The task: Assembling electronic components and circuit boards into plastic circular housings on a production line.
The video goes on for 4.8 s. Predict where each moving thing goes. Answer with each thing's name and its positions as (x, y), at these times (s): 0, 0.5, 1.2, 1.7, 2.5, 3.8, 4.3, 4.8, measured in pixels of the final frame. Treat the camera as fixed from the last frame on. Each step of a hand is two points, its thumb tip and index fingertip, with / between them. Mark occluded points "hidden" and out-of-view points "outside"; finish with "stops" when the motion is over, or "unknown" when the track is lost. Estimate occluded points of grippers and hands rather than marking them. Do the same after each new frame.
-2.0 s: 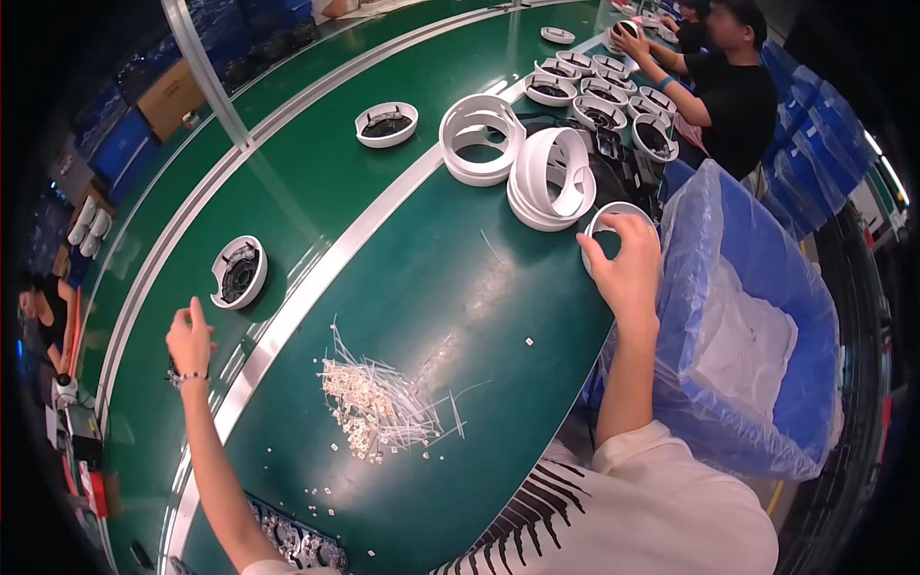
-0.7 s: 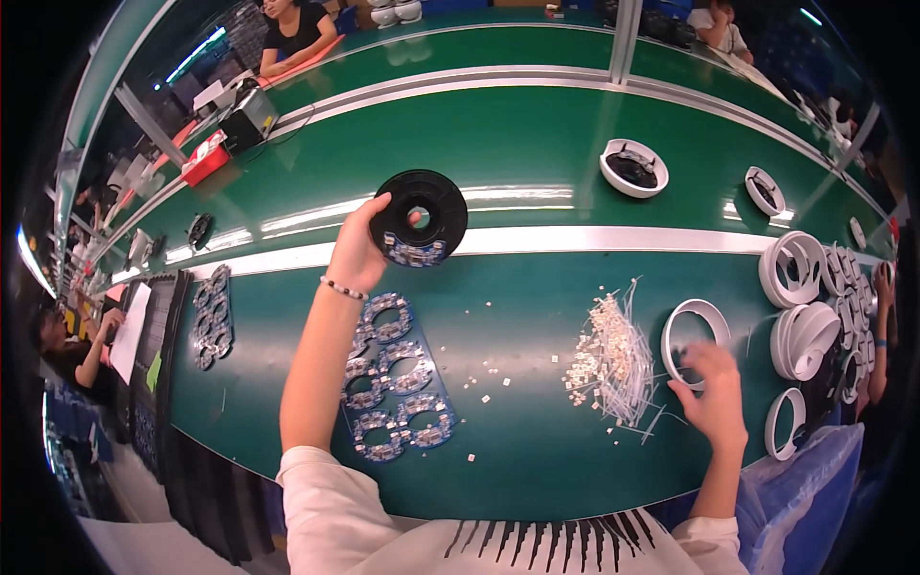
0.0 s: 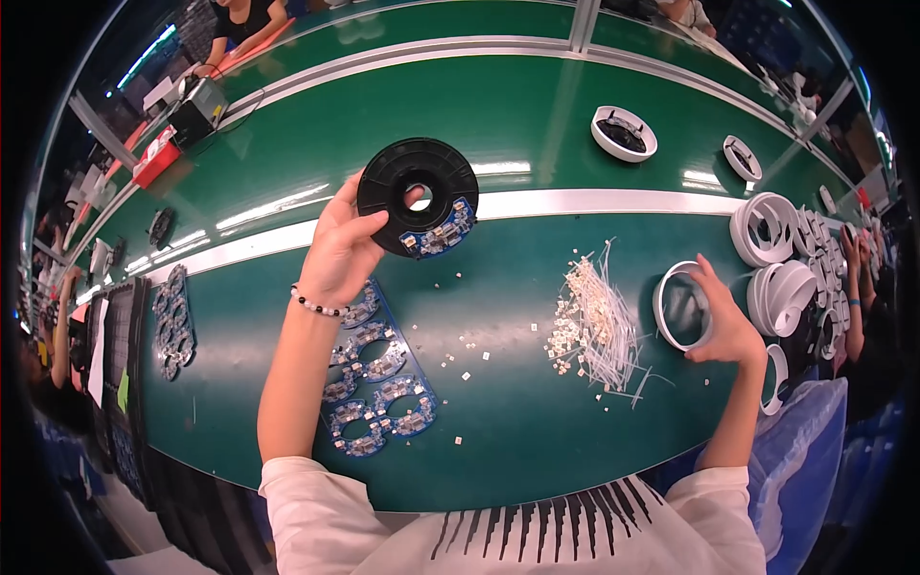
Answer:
white plastic housing ring: (684, 306) (681, 302) (697, 295) (708, 230) (442, 344) (434, 291) (418, 295) (516, 294)
black disc with circuit board: (418, 197) (293, 272) (292, 244) (299, 241) (385, 362) (409, 321) (416, 293) (514, 300)
left hand: (386, 215)/(392, 167) (399, 224)/(400, 171) (397, 204)/(397, 163) (433, 228)/(415, 150) (432, 209)/(489, 238) (333, 209)/(464, 211) (372, 274)/(432, 212) (382, 212)/(451, 220)
right hand: (692, 355)/(693, 272) (684, 329)/(683, 307) (700, 318)/(723, 249) (711, 267)/(733, 200) (487, 385)/(524, 195) (460, 366)/(464, 201) (401, 355)/(497, 205) (504, 323)/(486, 316)

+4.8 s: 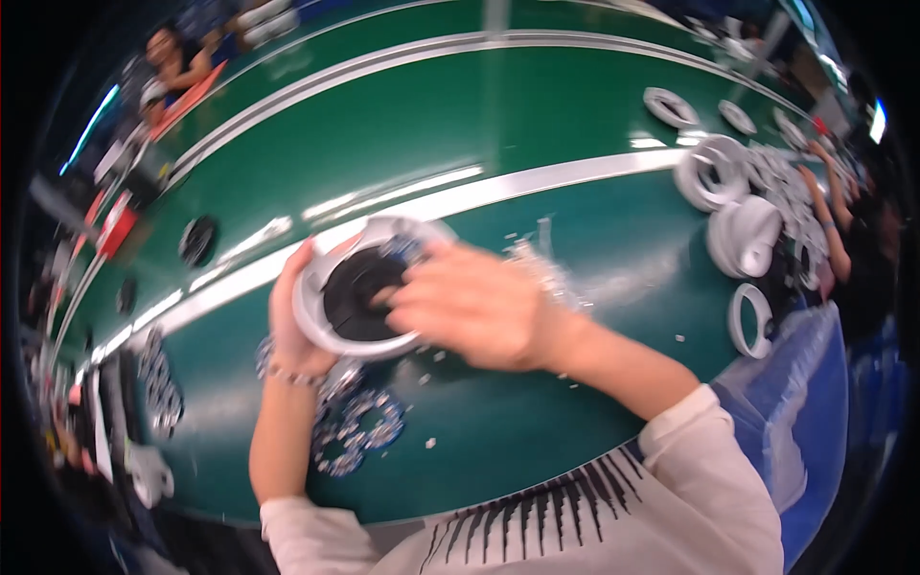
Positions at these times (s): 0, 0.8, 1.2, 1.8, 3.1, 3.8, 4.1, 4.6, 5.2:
white plastic housing ring: (371, 286) (390, 132) (415, 138) stops
black disc with circuit board: (369, 292) (388, 133) (412, 141) stops
white plastic housing ring: (749, 319) (749, 319) (744, 293) (444, 291) (394, 182) (334, 246) (329, 257) (304, 293) (301, 281)
black disc with circuit board: (198, 240) (198, 240) (222, 224) (245, 217) (323, 246) (329, 267) (339, 249) (312, 281) (305, 275)
left hand: (307, 239)/(373, 232) (309, 160)/(319, 156) (215, 213)/(214, 215) (238, 224)/(223, 236) (275, 221)/(284, 214) (275, 215)/(344, 196) (287, 204)/(338, 190) (234, 237)/(319, 203) (258, 259)/(303, 219)
right hand: (428, 317)/(405, 314) (713, 317)/(732, 307) (747, 312)/(753, 301) (512, 327)/(505, 320) (382, 244)/(422, 135) (345, 309)/(366, 157) (353, 313)/(348, 161) (350, 353)/(300, 200) (334, 351)/(319, 186)

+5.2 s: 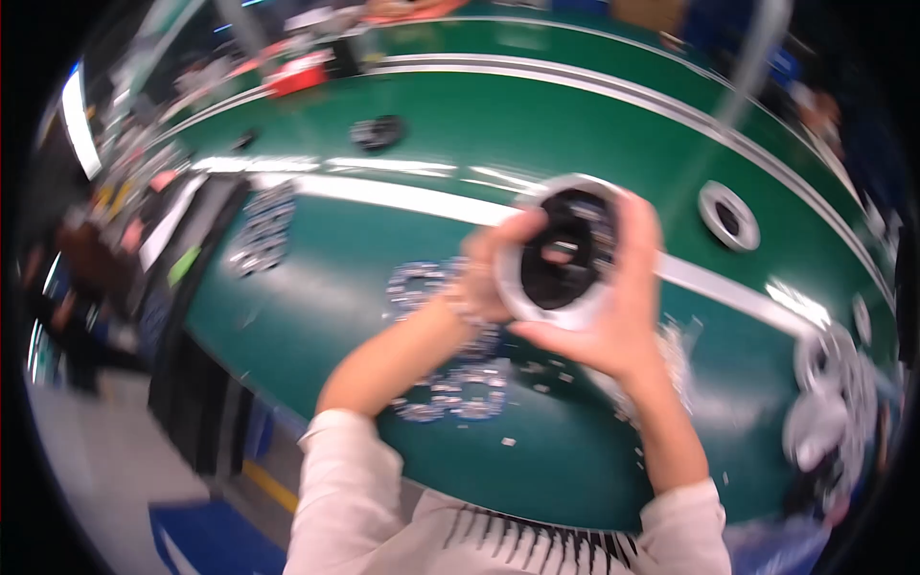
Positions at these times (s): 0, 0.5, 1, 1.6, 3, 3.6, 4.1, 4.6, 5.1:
white plastic housing ring: (563, 252) (597, 249) (654, 292) (668, 321) (663, 306) (674, 281) (604, 283) (626, 350) (700, 309)
black disc with circuit board: (566, 249) (597, 249) (653, 291) (669, 322) (664, 305) (670, 282) (600, 289) (621, 359) (698, 317)
left hand: (534, 205)/(581, 202) (557, 180)/(620, 218) (617, 240)/(624, 268) (640, 245)/(642, 279) (619, 219)/(680, 253) (653, 234)/(690, 228) (553, 206)/(625, 237) (590, 263)/(642, 294) (678, 228)/(712, 264)
right hand: (533, 320)/(629, 196) (627, 295)/(628, 260) (683, 333)/(679, 312) (712, 359)/(710, 353) (636, 372)/(736, 266) (640, 341)/(740, 227) (641, 335)/(641, 336) (674, 399)/(672, 391) (744, 352)/(751, 336)

